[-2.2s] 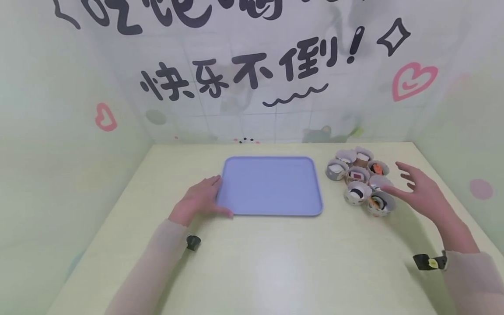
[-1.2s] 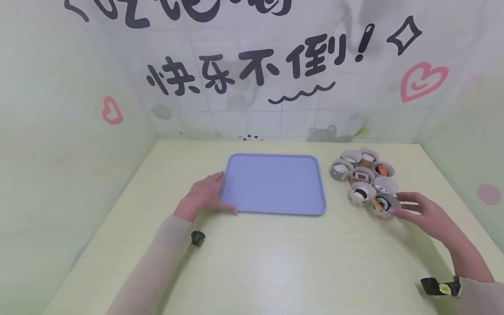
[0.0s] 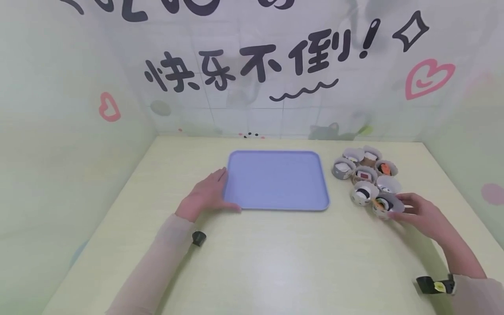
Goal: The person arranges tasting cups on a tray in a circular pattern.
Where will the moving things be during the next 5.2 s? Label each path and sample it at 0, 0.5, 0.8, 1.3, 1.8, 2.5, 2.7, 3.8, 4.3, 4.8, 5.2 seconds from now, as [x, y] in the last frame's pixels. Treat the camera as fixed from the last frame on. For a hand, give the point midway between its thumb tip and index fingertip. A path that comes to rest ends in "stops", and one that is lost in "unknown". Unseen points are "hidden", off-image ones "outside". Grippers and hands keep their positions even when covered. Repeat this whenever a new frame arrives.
paper cup with seaweed-wrapped sushi and orange filling: [387, 206] [387, 206] [388, 207] [392, 204] [388, 200] [369, 192] [365, 190] [342, 181] [333, 175] [322, 170] [312, 163]
right hand: [384, 206] [382, 205] [383, 206] [387, 203] [382, 199] [366, 191] [361, 189] [338, 179] [327, 173] [318, 168] [307, 162]

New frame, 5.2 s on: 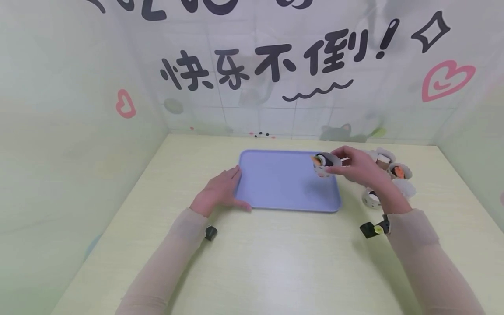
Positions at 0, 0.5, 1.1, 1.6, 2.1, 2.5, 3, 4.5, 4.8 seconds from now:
paper cup with seaweed-wrapped sushi and orange filling: [325, 164] [312, 158] [298, 147] [291, 146] [288, 151] stops
right hand: [320, 162] [307, 156] [295, 145] [287, 145] [283, 149] [282, 152] [282, 151] [293, 146] [296, 149]

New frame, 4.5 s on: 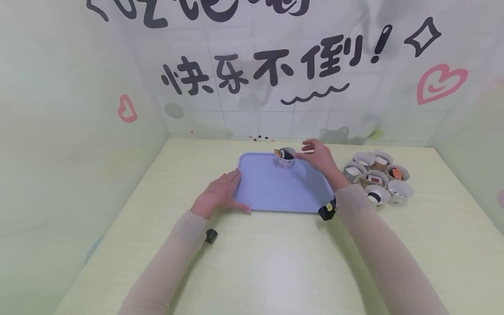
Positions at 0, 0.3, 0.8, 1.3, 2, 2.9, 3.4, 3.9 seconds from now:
right hand: [292, 148] [294, 151] [300, 155] [306, 160] [312, 167] [329, 172] [343, 176] [359, 181]

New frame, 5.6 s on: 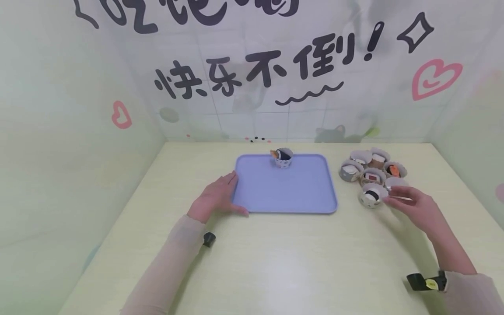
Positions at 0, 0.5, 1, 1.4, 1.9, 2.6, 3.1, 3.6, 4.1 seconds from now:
paper cup with white sushi and black band: [373, 196] [373, 196] [371, 195] [371, 194] [367, 195] [365, 195] [366, 194] [362, 192] [356, 186]
right hand: [378, 193] [376, 194] [372, 194] [371, 194] [368, 194] [364, 194] [363, 193] [360, 190] [353, 184]

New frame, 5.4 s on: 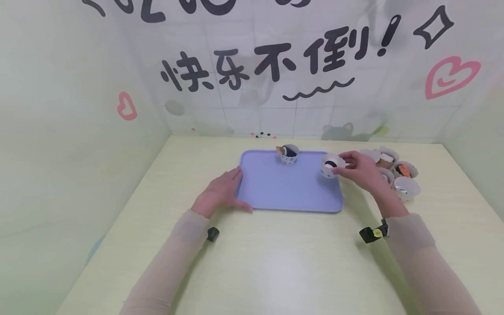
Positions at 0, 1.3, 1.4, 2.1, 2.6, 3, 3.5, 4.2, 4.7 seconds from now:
paper cup with white sushi and black band: [333, 165] [309, 159] stops
right hand: [328, 163] [306, 157] [306, 157] [304, 157] [308, 156] [311, 156] [317, 158] [324, 164] [334, 168]

